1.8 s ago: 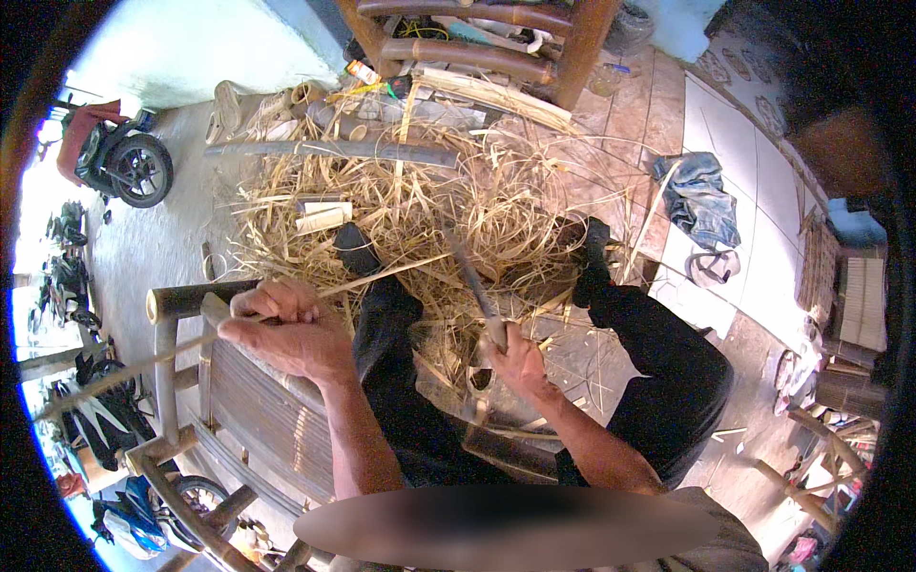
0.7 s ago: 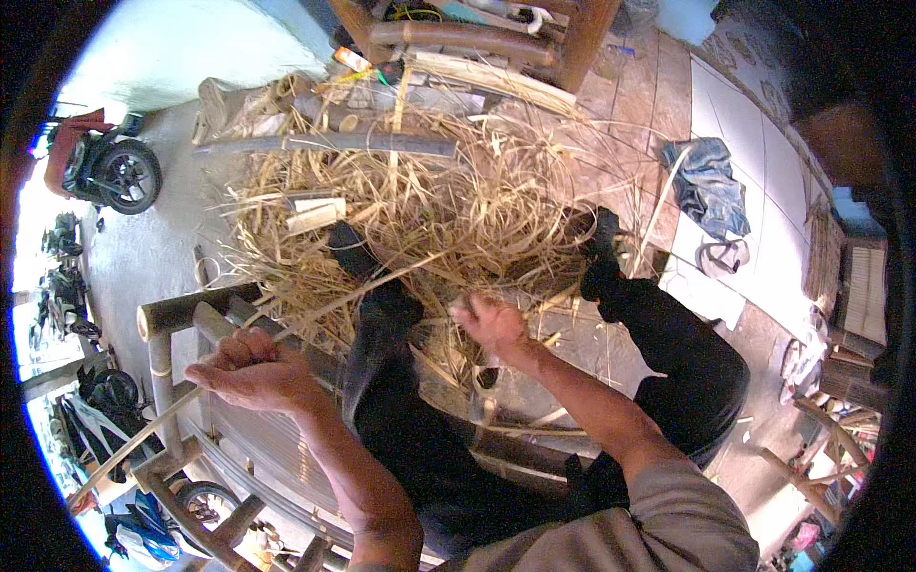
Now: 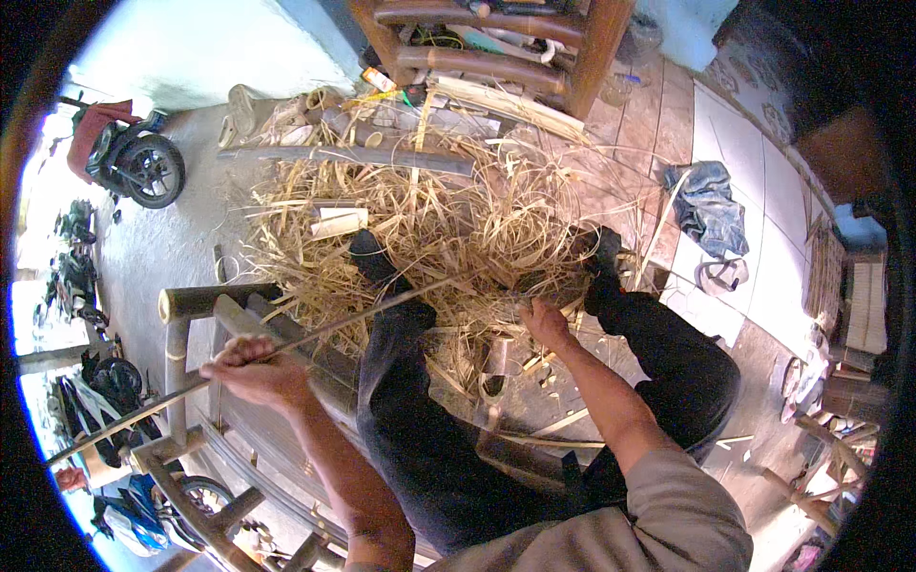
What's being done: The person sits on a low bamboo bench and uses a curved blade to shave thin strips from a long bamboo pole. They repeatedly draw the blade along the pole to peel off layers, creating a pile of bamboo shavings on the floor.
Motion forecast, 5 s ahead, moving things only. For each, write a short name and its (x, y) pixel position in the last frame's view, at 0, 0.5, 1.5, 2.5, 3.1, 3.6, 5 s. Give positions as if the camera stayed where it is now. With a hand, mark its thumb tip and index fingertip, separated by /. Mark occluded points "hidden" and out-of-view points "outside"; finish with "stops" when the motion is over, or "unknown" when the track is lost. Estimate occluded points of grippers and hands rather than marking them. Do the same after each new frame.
thin shaved bamboo slat: (246, 363) (234, 437) (253, 464) (281, 462) (340, 499) (362, 501) (392, 516)
left hand: (195, 373)/(235, 365) (183, 430)/(202, 417) (231, 491)/(247, 469) (395, 550)/(411, 555) (431, 560)/(448, 562) (473, 562)/(483, 559) (488, 560)/(481, 553)
right hand: (522, 310)/(535, 306) (468, 434)/(487, 418) (402, 499)/(404, 483) (209, 401)/(228, 394) (345, 489)/(343, 467) (329, 490)/(345, 494) (370, 502)/(382, 505)

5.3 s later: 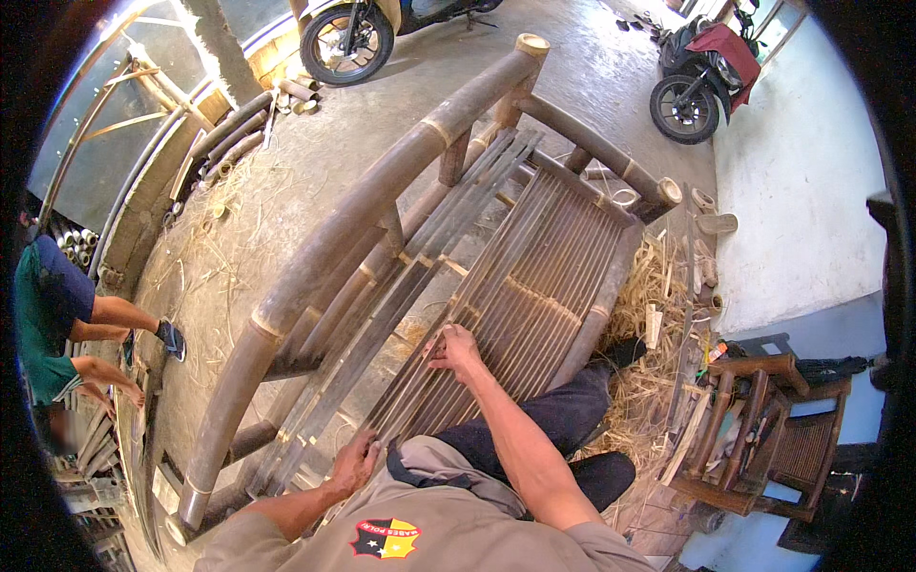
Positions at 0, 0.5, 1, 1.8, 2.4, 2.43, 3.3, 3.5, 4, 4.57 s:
thin shaved bamboo slat: (429, 347) (428, 345) (430, 340) (431, 342) (434, 332) (431, 335) (378, 396) (379, 399) (436, 334) (436, 334)
left hand: (378, 447)/(373, 435) (375, 446)/(371, 436) (371, 449)/(369, 437) (372, 450)/(368, 440) (380, 415)/(372, 402) (377, 415)/(368, 401) (347, 457)/(341, 460) (351, 460)/(344, 463) (359, 449)/(338, 437) (422, 341)/(417, 331)
right hand: (448, 326)/(440, 334) (447, 323)/(439, 332) (447, 317)/(439, 326) (457, 309)/(443, 317) (455, 311)/(450, 317) (449, 318)/(446, 322) (415, 345)/(418, 352) (418, 350)/(421, 357) (425, 362)/(424, 368) (486, 373)/(477, 378)

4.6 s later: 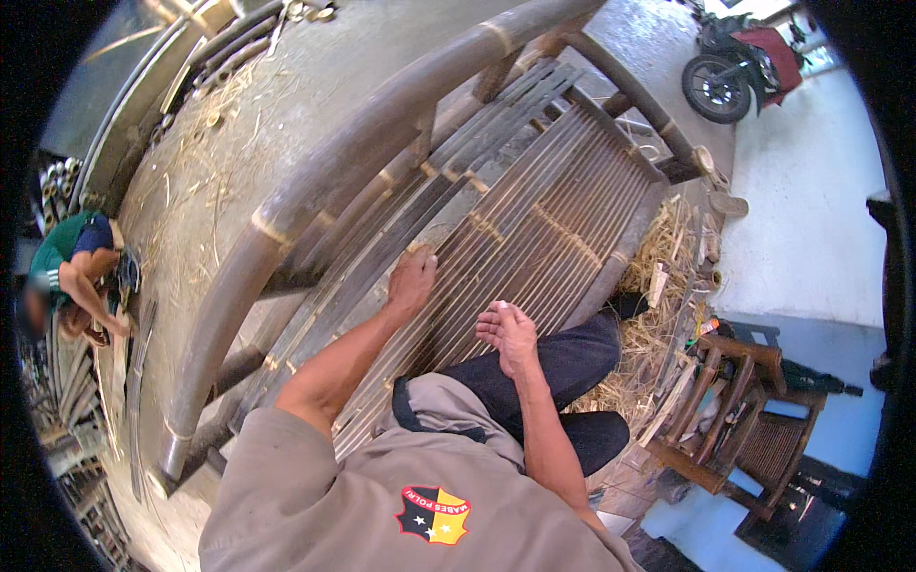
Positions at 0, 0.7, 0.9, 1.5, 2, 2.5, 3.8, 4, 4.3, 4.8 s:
long bamboo slat with dark skin: hidden (447, 235) (447, 235) (447, 235) (447, 235) (466, 220) (479, 276) (511, 290) (596, 282) (805, 179)
left hand: (434, 262)/(428, 250) (431, 260)/(426, 250) (433, 262)/(423, 244) (432, 262)/(421, 235) (381, 266)/(373, 245) (370, 267)/(366, 251) (380, 301)/(367, 310) (389, 308)/(374, 317) (516, 228)/(493, 241) (844, 207)/(821, 202)
right hand: (502, 303)/(491, 308) (495, 295)/(482, 299) (496, 294)/(483, 299) (507, 300)/(495, 299) (518, 306)/(504, 301) (516, 304)/(502, 301) (524, 307)/(507, 304) (520, 305)/(505, 302) (522, 307)/(508, 305) (610, 410)/(602, 399)

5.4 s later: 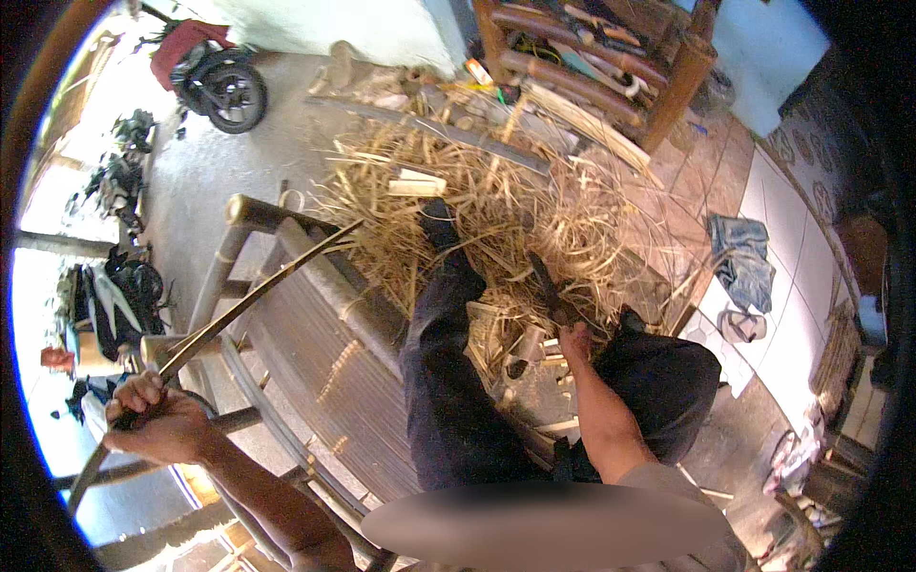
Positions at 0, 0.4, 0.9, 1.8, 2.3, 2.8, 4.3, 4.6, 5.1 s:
long knife with wooden handle: (551, 295) (555, 300) (573, 291) (529, 357) (475, 363) (391, 374) (464, 277) (486, 262) (482, 274)
long bamboo slat with dark skin: (155, 383) (180, 329) (183, 348) (193, 331) (245, 396) (254, 396) (191, 300) (188, 288) (196, 271)
left hand: (105, 436)/(124, 403) (136, 347)/(154, 319) (131, 358)/(135, 334) (101, 486)/(146, 429) (181, 568)/(256, 500) (171, 549)/(255, 491) (88, 317)/(144, 335) (98, 281)/(138, 303) (110, 257)/(139, 275)
right hand: (562, 329)/(573, 330) (563, 328)/(577, 320) (571, 322)/(586, 317) (538, 422)/(557, 396) (511, 455)/(527, 417) (447, 442)/(479, 402) (484, 307)/(500, 303) (503, 293)/(519, 297) (518, 292)/(534, 293)

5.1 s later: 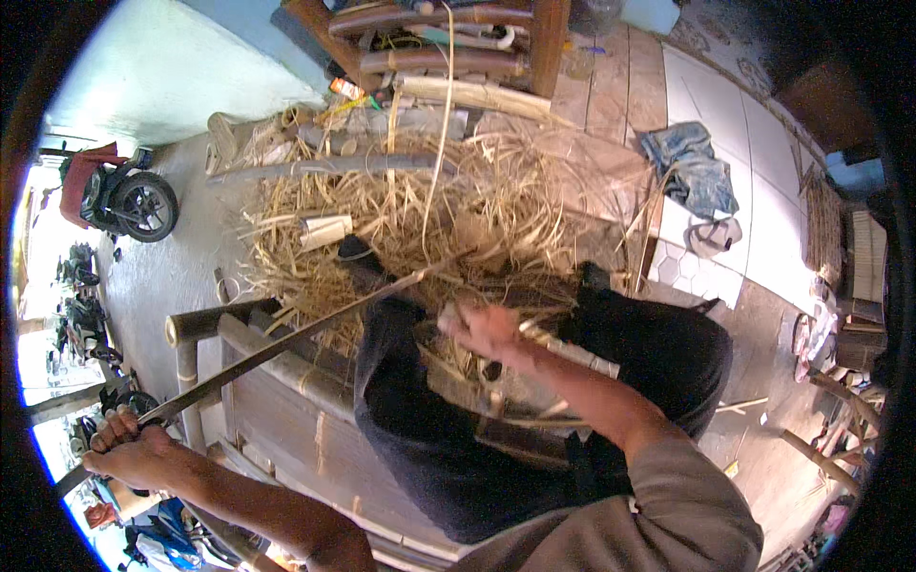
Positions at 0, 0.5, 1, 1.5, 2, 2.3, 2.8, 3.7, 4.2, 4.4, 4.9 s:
long knife with wooden handle: (417, 296) (465, 282) (362, 323) (391, 304) (406, 302) (422, 311) (433, 307) (454, 307) (294, 476) (335, 434) (342, 386)
long bamboo slat with dark skin: (155, 416) (156, 419) (157, 452) (157, 438) (159, 432) (159, 428) (160, 427) (154, 490) outside outside (207, 562)
left hand: (85, 447)/(110, 453) (90, 449)/(113, 448) (90, 484)/(121, 488) (91, 459)/(121, 473) (97, 456)/(124, 465) (97, 452)/(124, 464) (101, 450)/(126, 459) (120, 532)/(127, 488) unknown
right hand: (457, 302)/(475, 293) (498, 305)/(515, 298) (420, 345)/(437, 331) (426, 341)/(440, 320) (442, 332)/(457, 316) (455, 318)/(481, 311) (471, 314)/(488, 304) (470, 355)/(485, 333) (365, 524)/(384, 479) (381, 492)/(405, 454) (405, 432)/(430, 402)

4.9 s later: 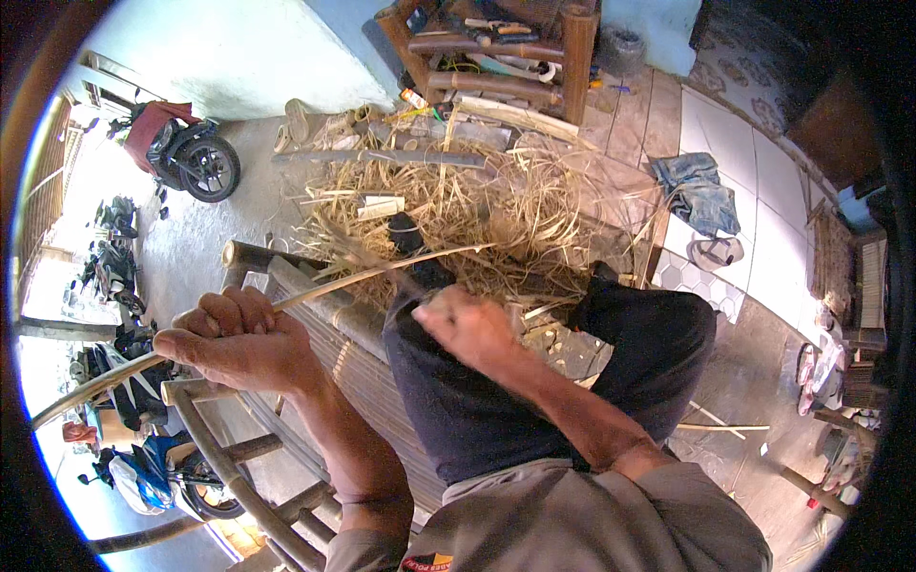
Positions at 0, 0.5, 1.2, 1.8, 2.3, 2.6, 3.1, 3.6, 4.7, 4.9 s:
long knife with wooden handle: (386, 272) (427, 265) (463, 243) (497, 255) (518, 271) (482, 263) (391, 274) (385, 255) (459, 250) (405, 266)
long bamboo slat with dark skin: (229, 327) (301, 271) (280, 237) (272, 244) (263, 245) (266, 271) (300, 290) (306, 283) (292, 267) (286, 265)
left hand: (155, 347)/(214, 342) (234, 280)/(288, 284) (207, 227)/(251, 248) (194, 239)/(235, 252) (205, 240)/(241, 245) (211, 249)/(252, 262) (280, 263)/(304, 258) (264, 260)/(293, 254) (232, 269)/(260, 243) (223, 266)/(253, 238)
right hand: (426, 315)/(450, 306) (434, 296)/(452, 298) (462, 264)/(481, 264) (505, 268)/(523, 276) (520, 288)/(539, 285) (488, 294)/(501, 288) (413, 312)/(431, 296) (418, 305)/(443, 287) (455, 277)/(478, 275) (438, 307)/(451, 290)

